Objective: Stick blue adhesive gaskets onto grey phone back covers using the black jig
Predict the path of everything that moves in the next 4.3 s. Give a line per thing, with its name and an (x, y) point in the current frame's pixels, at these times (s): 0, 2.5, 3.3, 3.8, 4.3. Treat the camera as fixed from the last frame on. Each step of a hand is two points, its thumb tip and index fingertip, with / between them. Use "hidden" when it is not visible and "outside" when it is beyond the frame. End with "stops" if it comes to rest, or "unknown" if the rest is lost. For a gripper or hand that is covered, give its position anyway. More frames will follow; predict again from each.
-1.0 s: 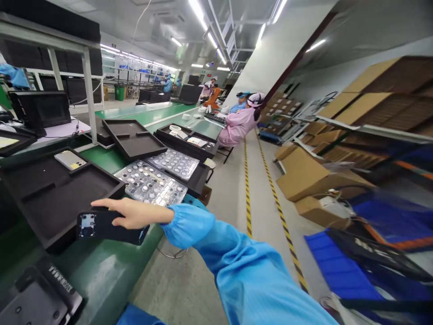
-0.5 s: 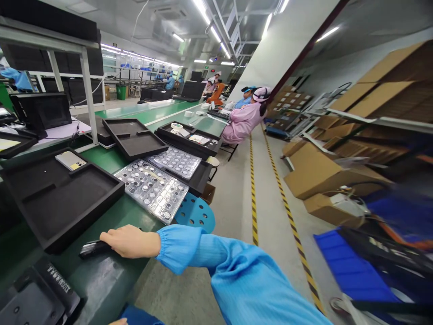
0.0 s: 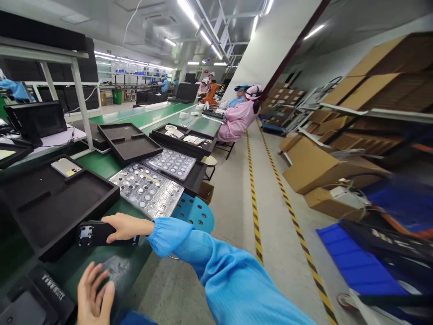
stack of phone back covers: (107, 235) (123, 286) (121, 295) (107, 250) (117, 265)
left hand: (105, 277)/(93, 262) (117, 243)/(124, 239) (118, 250)/(115, 250) (115, 251)/(94, 227) (134, 283)/(100, 248)
right hand: (102, 240)/(104, 232) (148, 270)/(127, 236) (133, 278)/(106, 291) (119, 293)/(125, 230) (117, 301)/(116, 236)

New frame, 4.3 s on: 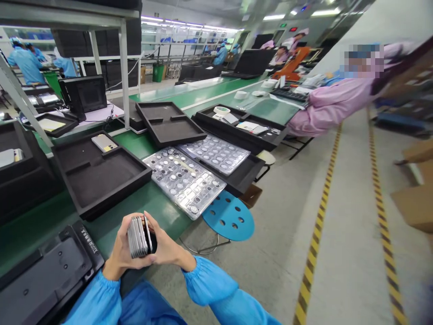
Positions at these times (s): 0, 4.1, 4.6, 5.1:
stack of phone back covers: (141, 237) outside outside outside
left hand: (155, 257)/(128, 219) outside/(93, 317) outside outside
right hand: (138, 265)/(142, 211) outside unknown

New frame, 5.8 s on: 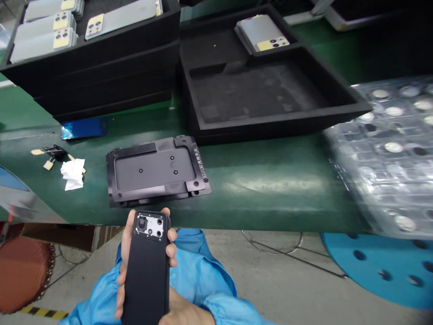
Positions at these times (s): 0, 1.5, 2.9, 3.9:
stack of phone back covers: (147, 269) (146, 271) (163, 274) (159, 270)
left hand: (137, 210)/(165, 213) (134, 211)/(166, 216) (133, 225)/(159, 210) (135, 224)/(146, 213)
right hand: outside/(120, 282) outside/(120, 281) (152, 306)/(117, 312) (175, 319)/(144, 309)

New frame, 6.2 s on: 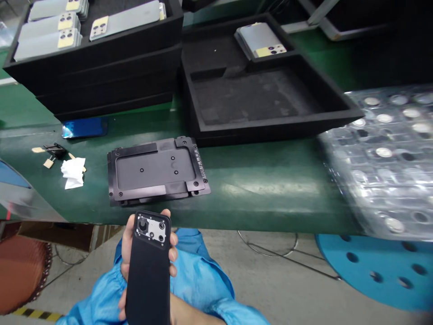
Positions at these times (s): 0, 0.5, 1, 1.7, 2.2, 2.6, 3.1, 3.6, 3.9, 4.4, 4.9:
stack of phone back covers: (149, 270) (152, 270) (151, 270) (152, 256) (137, 272) (136, 270) (134, 269) (138, 270) stops
grey phone back cover with yellow patch: hidden hidden hidden hidden (269, 202) (262, 193) stops
left hand: (135, 213)/(167, 214) (132, 216)/(163, 210) (127, 218)/(159, 209) (131, 234)/(141, 204) (124, 215)/(153, 210) (125, 211)/(155, 209) (131, 210)/(156, 212) (141, 210)/(163, 215) (141, 209)/(164, 215) (144, 213)/(172, 219) (142, 213)/(172, 221)

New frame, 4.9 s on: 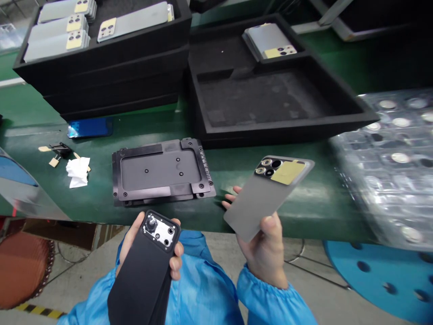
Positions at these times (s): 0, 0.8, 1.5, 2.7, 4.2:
stack of phone back covers: (144, 271) (150, 269) (159, 265) (155, 256) (140, 273)
grey phone back cover with yellow patch: (267, 196) (265, 196) (265, 196) hidden (203, 260)
left hand: (147, 213)/(177, 222) (145, 213)/(173, 216) (145, 215)/(174, 222) (139, 228)/(146, 207) (138, 214)/(164, 220)
right hand: (262, 212)/(247, 189) (260, 211)/(246, 189) (256, 211)/(247, 192) (158, 282)/(169, 230) (231, 298)/(181, 237)

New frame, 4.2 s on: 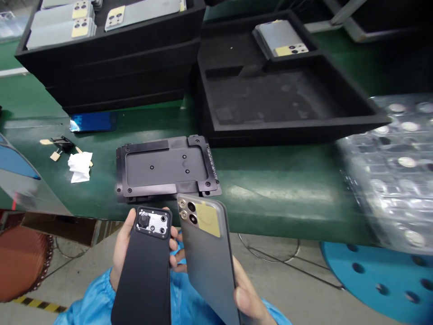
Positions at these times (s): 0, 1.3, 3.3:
left hand: (143, 210)/(170, 216) (144, 211)/(166, 213) (128, 214)/(159, 213)

